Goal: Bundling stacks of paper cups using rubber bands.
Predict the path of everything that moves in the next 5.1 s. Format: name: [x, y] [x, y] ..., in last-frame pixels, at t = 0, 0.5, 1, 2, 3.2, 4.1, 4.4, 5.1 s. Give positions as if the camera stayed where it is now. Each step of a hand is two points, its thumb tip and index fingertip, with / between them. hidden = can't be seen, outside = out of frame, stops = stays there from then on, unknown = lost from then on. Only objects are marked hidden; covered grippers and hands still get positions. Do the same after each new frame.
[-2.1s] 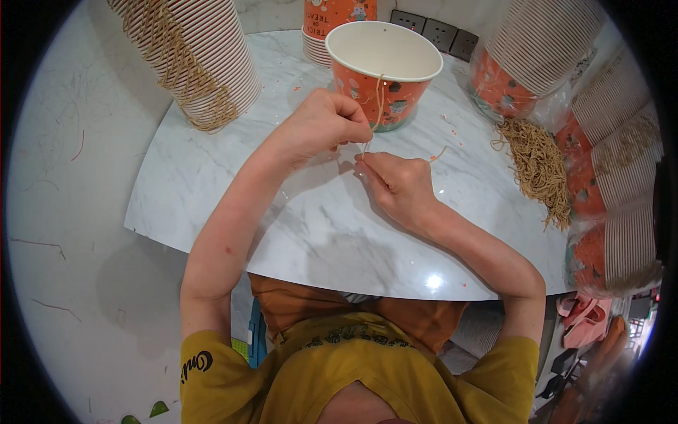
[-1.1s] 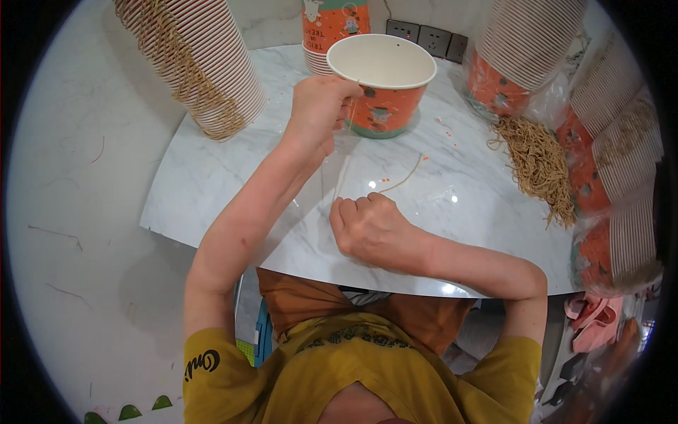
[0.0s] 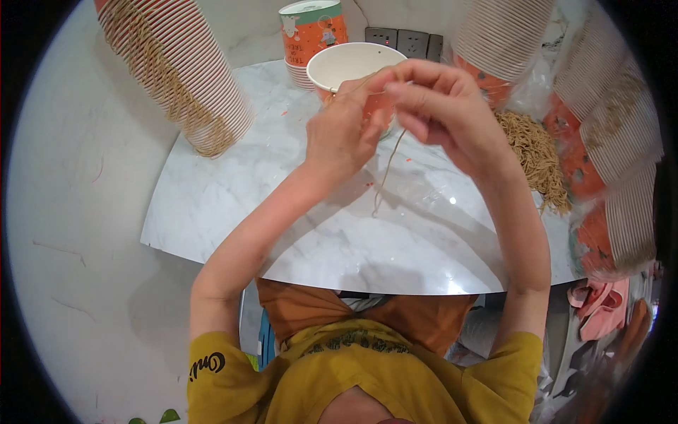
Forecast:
orange paper bucket: [355, 83] [324, 101] [325, 97] [325, 96] [325, 96] [327, 98] [325, 98] [332, 103]
piece of tan twine: [396, 122] [363, 79] [372, 75] [387, 81] [376, 80] [380, 84] stops
left hand: [378, 118]/[377, 88] [288, 67]/[290, 72] [326, 113]/[329, 103] [338, 136]/[342, 143] [334, 144]/[334, 141] [324, 122]/[331, 109] [327, 125]/[332, 112] [329, 104]/[331, 94]
right hand: [393, 91]/[374, 93] [398, 91]/[394, 98] [400, 89]/[392, 97] [401, 100]/[391, 103] [356, 149]/[361, 147] [359, 129]/[361, 138] stops

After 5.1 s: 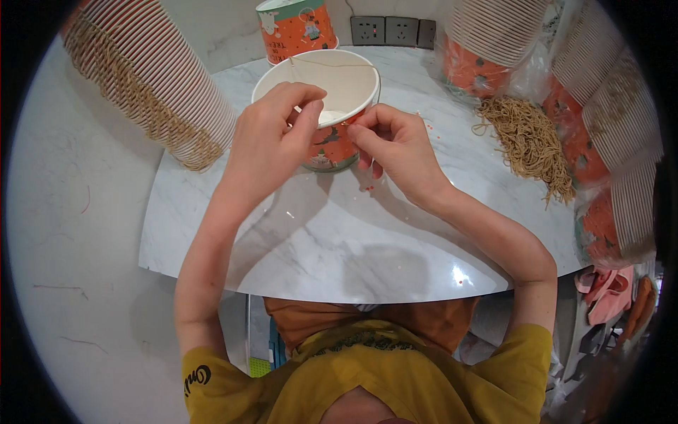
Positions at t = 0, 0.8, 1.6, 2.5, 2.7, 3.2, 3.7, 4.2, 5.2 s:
orange paper bucket: [322, 106] [307, 120] [312, 95] stops
piece of tan twine: [377, 83] [357, 88] [351, 118] [360, 112] [361, 107] [352, 104] [332, 105] [319, 108] [308, 113]
left hand: [318, 108]/[319, 95] [330, 122]/[327, 128] [334, 161]/[334, 159] [341, 120]/[348, 125] [337, 119]/[341, 122] [323, 117]/[331, 116] [320, 120]/[324, 120] [307, 126]/[310, 125] [294, 118]/[296, 123]
right hand: [351, 129]/[354, 139] [349, 136]/[354, 145] [351, 153]/[357, 147] [367, 131]/[367, 125] [370, 130]/[368, 121] [358, 134]/[353, 122] [332, 123]/[326, 118] [324, 129]/[325, 127] [310, 126]/[313, 124]

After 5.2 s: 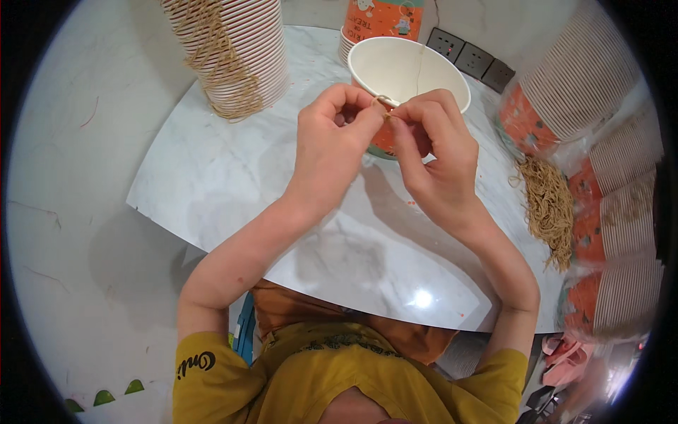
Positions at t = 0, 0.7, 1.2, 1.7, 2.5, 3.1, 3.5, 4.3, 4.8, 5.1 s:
piece of tan twine: [396, 109] [393, 99] [401, 103] [390, 107] [395, 111] [416, 127] [414, 134] [412, 133] stops
left hand: [379, 107]/[376, 113] [377, 121]/[378, 113] [377, 121]/[383, 116] [376, 108]/[374, 96] [381, 107]/[384, 97] [404, 134]/[407, 127] [403, 135]/[407, 132] [400, 123]/[402, 132] [393, 116]/[395, 123] [387, 111]/[390, 119]
right hand: [394, 124]/[400, 123] [398, 110]/[399, 106] [404, 115]/[405, 111] [407, 119]/[406, 109] [394, 127]/[404, 119] [420, 144]/[422, 140] [418, 152]/[419, 148] [413, 157]/[420, 153] [407, 156]/[418, 152] [408, 162]/[421, 157]

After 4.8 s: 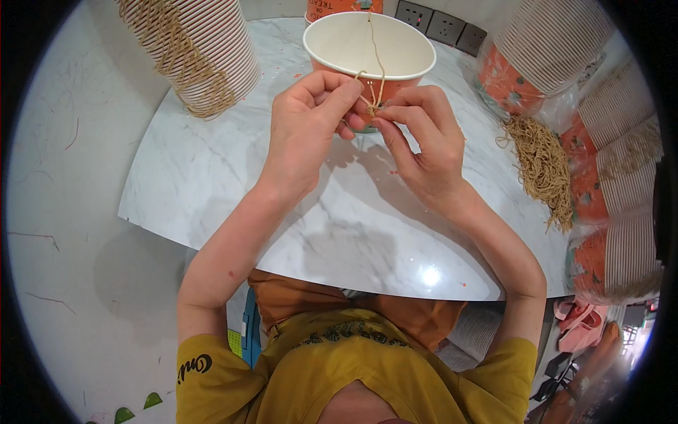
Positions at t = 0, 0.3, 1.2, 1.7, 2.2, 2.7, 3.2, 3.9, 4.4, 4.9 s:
piece of tan twine: [378, 99] [376, 98] [375, 100] [379, 98] [384, 93] [383, 96] [385, 95] [376, 99] [387, 92] [396, 97]
left hand: [357, 84]/[362, 91] [350, 80]/[356, 88] [352, 80]/[357, 88] [352, 80]/[358, 86] [344, 77]/[350, 86] [339, 79]/[341, 91] [325, 73]/[329, 83] [323, 70]/[329, 72] [335, 84]/[338, 70] [371, 113]/[380, 99]
right hand: [380, 124]/[389, 117] [382, 130]/[393, 122] [384, 122]/[389, 114] [391, 120]/[388, 111] [391, 108]/[398, 106] [394, 112]/[399, 112] [396, 122]/[395, 119] [383, 123]/[385, 122] [408, 116]/[401, 95] [408, 117]/[410, 93]

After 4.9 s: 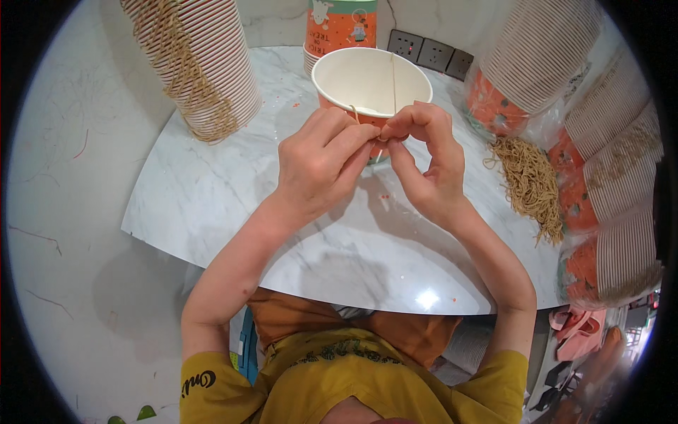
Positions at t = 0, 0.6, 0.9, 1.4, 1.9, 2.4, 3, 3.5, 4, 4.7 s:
orange paper bucket: [371, 101] [392, 115] [407, 117] [401, 116] [420, 119] [419, 120] [400, 106] [401, 107] stops
piece of tan twine: [386, 127] [370, 158] [377, 146] [366, 154] [423, 129] [433, 127] [368, 130] [418, 118] [378, 126] [372, 121]
left hand: [363, 142]/[371, 130] [334, 121]/[340, 110] [331, 109]/[331, 108] [349, 110]/[348, 120] [368, 114]/[366, 118] [368, 112]/[364, 114] [351, 102]/[351, 116] [366, 125]/[365, 131] [374, 114]/[373, 127] [368, 110]/[369, 116]
right hand: [396, 145]/[397, 124] [383, 170]/[383, 145] [386, 168]/[383, 150] [381, 183]/[367, 174] [374, 188]/[365, 175] [379, 182]/[371, 172] [390, 160]/[378, 152] [388, 160]/[378, 146] [393, 150]/[386, 138] [388, 160]/[386, 155]

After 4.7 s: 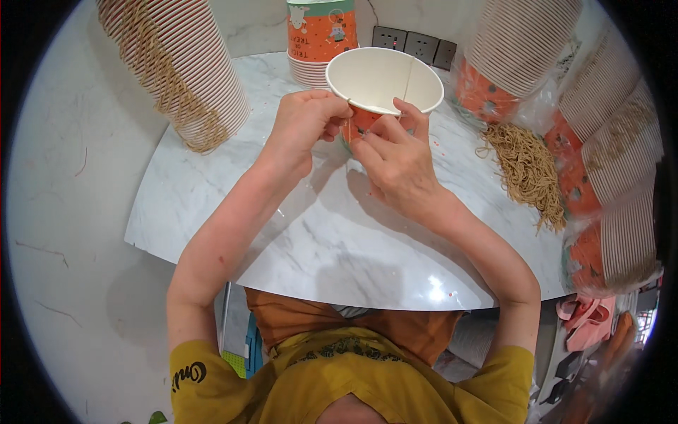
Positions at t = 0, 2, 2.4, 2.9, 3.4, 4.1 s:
orange paper bucket: [382, 101] [377, 89] [317, 78] [346, 98] [345, 99] [362, 111]
piece of tan twine: [352, 119] [301, 114] [305, 93] [336, 116] [327, 103] [308, 117]
left hand: [347, 108]/[348, 114] [298, 104]/[308, 106] [291, 97]/[289, 92] [309, 121]/[314, 111] [315, 114]/[313, 115] [261, 80]/[268, 78]
right hand: [372, 156]/[368, 152] [403, 117]/[389, 115] [426, 103]/[428, 88] [412, 128]/[389, 95] [393, 134]/[372, 114] [418, 132]/[380, 110]

